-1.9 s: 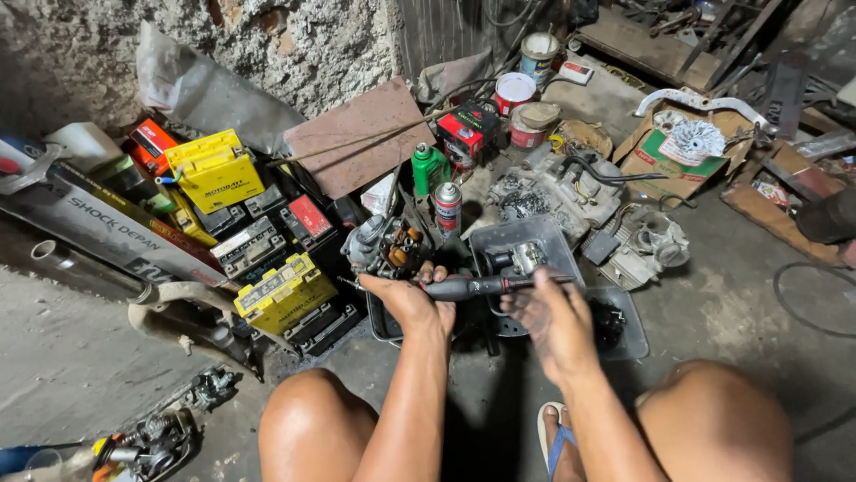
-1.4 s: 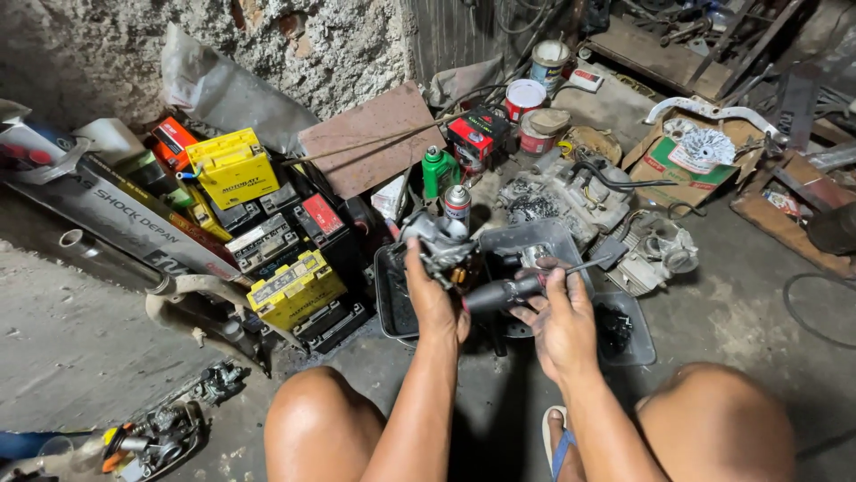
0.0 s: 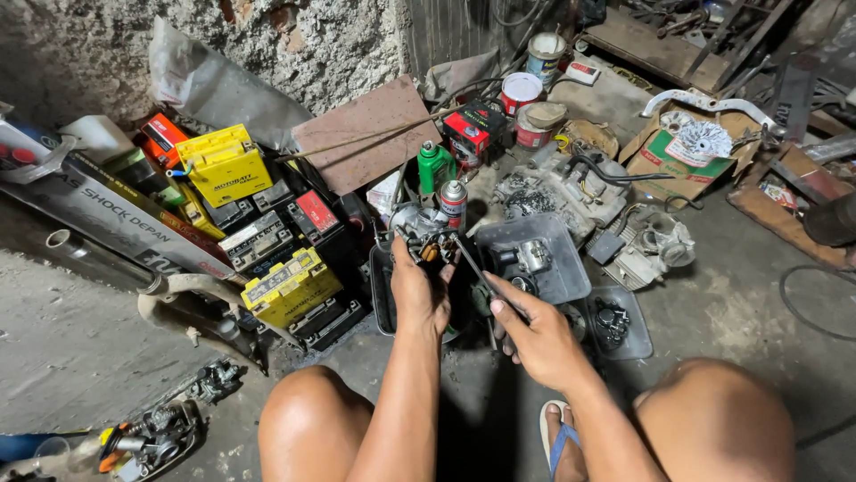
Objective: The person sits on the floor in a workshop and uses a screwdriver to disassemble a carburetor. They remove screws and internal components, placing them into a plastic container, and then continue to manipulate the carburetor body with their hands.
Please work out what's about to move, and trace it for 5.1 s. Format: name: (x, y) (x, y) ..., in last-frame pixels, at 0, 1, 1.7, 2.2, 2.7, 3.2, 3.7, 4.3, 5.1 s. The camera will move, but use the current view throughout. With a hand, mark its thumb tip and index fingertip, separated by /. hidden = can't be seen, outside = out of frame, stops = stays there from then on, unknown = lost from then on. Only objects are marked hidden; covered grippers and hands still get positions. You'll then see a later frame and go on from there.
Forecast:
metal carburetor body: (423, 230) (434, 230) (444, 234) (449, 236) (453, 239) (454, 242) (467, 246) (480, 258) (479, 258)
black and red screwdriver: (498, 295) (511, 305) (511, 311) (522, 337) (523, 333) (519, 328) (542, 330) (542, 321) (543, 322)
orange carburetor float: (436, 249) hidden hidden (460, 263) (464, 266) (463, 265) (480, 267) (497, 280) (495, 282)
left hand: (406, 221)/(424, 224) (424, 237)/(422, 239) (432, 240)/(434, 239) (440, 237)/(435, 240) (441, 239)/(440, 244) (438, 234)/(447, 244) (457, 239)/(470, 244) (470, 253)/(467, 257) (469, 251)/(467, 258)
right hand: (501, 309)/(490, 283) (512, 323)/(507, 288) (515, 307)/(501, 309) (506, 304)/(498, 306) (507, 302)/(502, 305) (507, 296)/(504, 296) (524, 274)/(520, 285) (525, 279)/(519, 286) (519, 279)/(517, 283)

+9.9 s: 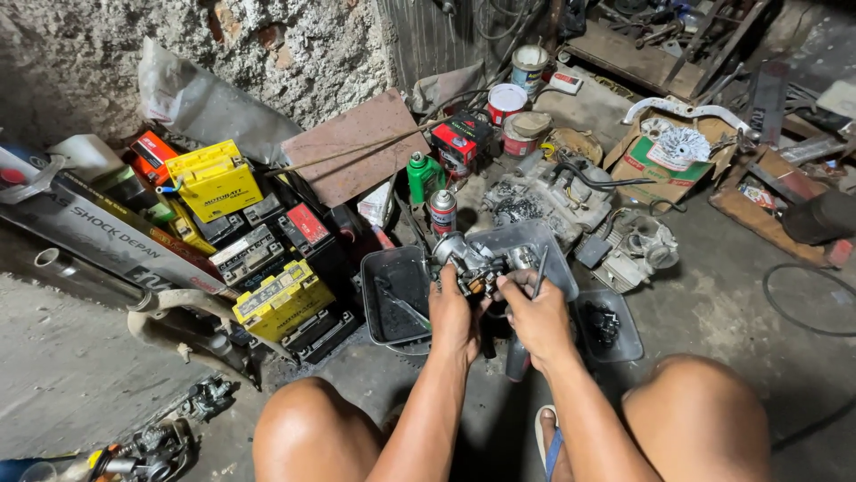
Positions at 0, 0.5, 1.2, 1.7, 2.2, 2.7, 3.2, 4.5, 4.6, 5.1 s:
black and red screwdriver: (527, 321) (555, 315) (565, 318) (571, 309) (537, 296) (535, 287) (542, 281) hidden hidden hidden
orange carburetor float: (477, 284) (467, 278) (464, 279) (469, 278) (478, 279) (483, 275) (492, 275) (542, 286) stops
left hand: (454, 259)/(459, 270) (440, 252)/(450, 260) (435, 251)/(445, 259) (440, 250)/(452, 258) (448, 253)/(462, 256) (447, 252)/(471, 258) (434, 255)/(463, 260) (423, 258)/(473, 254) stops
right hand: (503, 280)/(501, 286) (536, 275)/(535, 276) (544, 282)/(547, 284) (566, 271)/(557, 272) (484, 297)/(504, 279) (480, 291)/(506, 274) (487, 294)/(510, 278) (530, 298)/(562, 289) stops

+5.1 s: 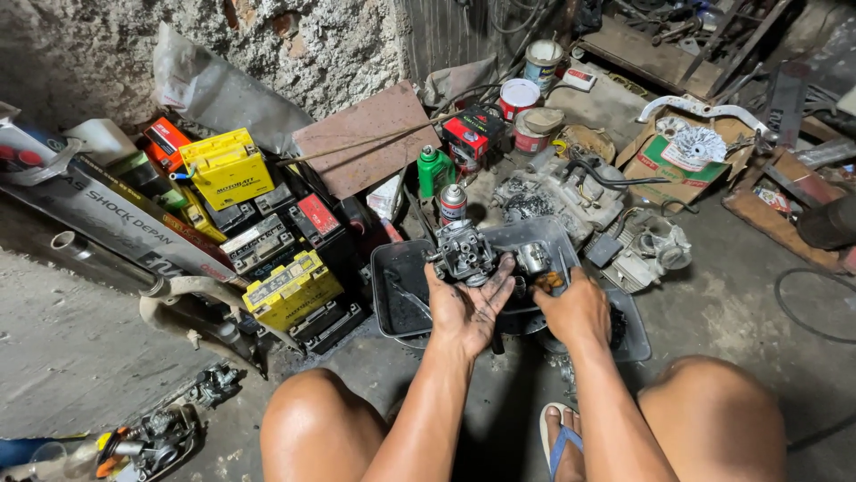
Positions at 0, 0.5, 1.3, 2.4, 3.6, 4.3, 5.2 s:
metal carburetor body: (463, 253) (478, 244) (495, 244) (498, 251) (501, 268) (468, 262) (454, 254)
black and red screwdriver: hidden (571, 298) (552, 306) (541, 314) (543, 299) (588, 289) (569, 304)
left hand: (429, 250)/(484, 249) (460, 240)/(470, 237) (520, 266)/(464, 223) (466, 269)/(476, 229) (461, 239)/(472, 234) (441, 245)/(432, 252) (427, 237)/(429, 249)
right hand: (536, 291)/(568, 285) (548, 260)/(542, 258) (507, 293)/(527, 239) (505, 291)/(518, 273) (500, 299)/(543, 252) (652, 251)/(615, 235) (573, 255)/(567, 245)

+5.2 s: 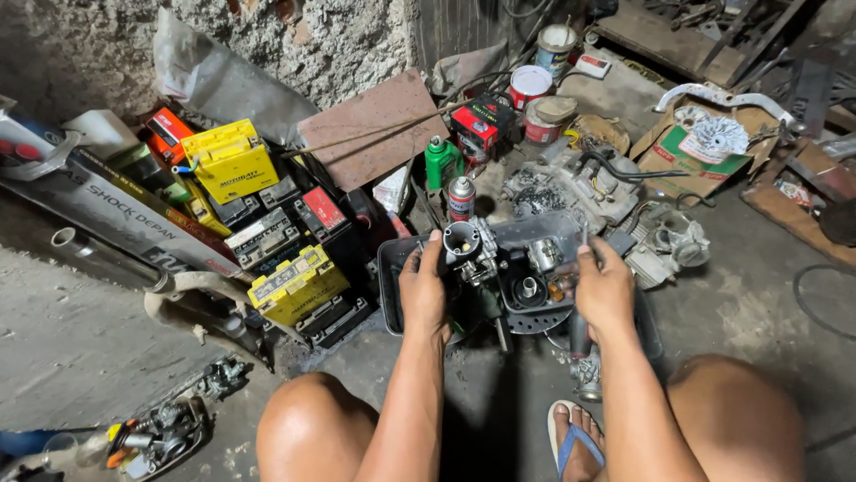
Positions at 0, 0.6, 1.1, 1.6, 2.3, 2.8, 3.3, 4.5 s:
metal carburetor body: (464, 250) (456, 248) (442, 251) (437, 252) (452, 251) (421, 273) (421, 289) (404, 274)
black and red screwdriver: (582, 301) (517, 308) hidden hidden hidden (421, 306) stops
left hand: (437, 233)/(438, 245) (430, 229)/(411, 245) (415, 233)/(396, 248) (407, 235)/(394, 247) (434, 225)/(406, 232) (401, 250)/(382, 258) (401, 261)/(390, 269) (355, 261)/(388, 275)
right hand: (587, 252)/(581, 241) (499, 262)/(500, 238) (474, 271)/(478, 248) (472, 282)/(478, 281) (473, 288)/(472, 265) (428, 284)/(433, 234) (420, 342)/(427, 249) (418, 308)/(433, 259)

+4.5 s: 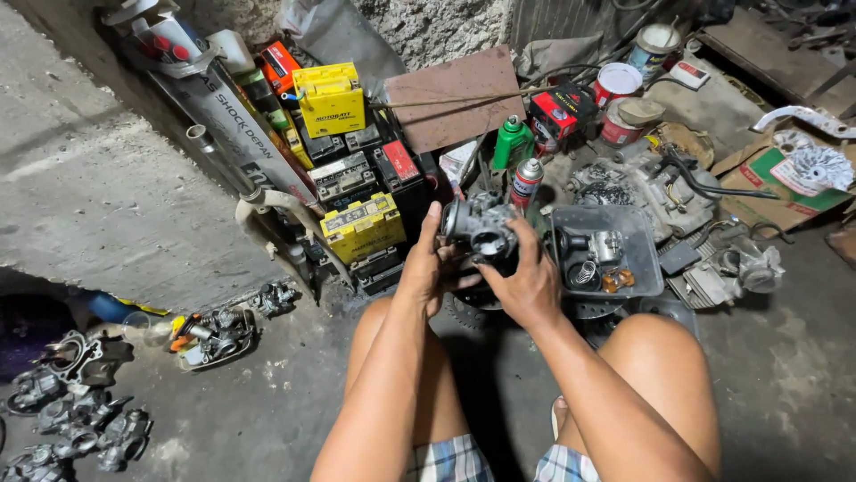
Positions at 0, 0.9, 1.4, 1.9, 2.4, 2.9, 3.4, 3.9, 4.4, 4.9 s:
metal carburetor body: (479, 230) (480, 245) (488, 228) (449, 220) (445, 217) (441, 216) (435, 217) (439, 219) (446, 219) (447, 217)
green-handled toothbrush: hidden hidden hidden (491, 276) (500, 264) (518, 238) (508, 250) (518, 242) (526, 244) (527, 246)
left hand: (441, 204)/(461, 230) (469, 219)/(455, 229) (487, 224)/(474, 226) (432, 216)/(429, 226) (424, 212)/(432, 225) (421, 212)/(426, 226) (418, 212)/(426, 220) (425, 214)/(431, 221) stops
right hand: (483, 268)/(511, 222) (468, 289)/(504, 224) (479, 266)/(515, 232) (494, 284)/(509, 268) (506, 282)/(515, 260) (529, 264)/(530, 250) (526, 276)/(525, 266) (532, 268)/(528, 260) (541, 267)/(535, 256) (542, 268)/(537, 257)

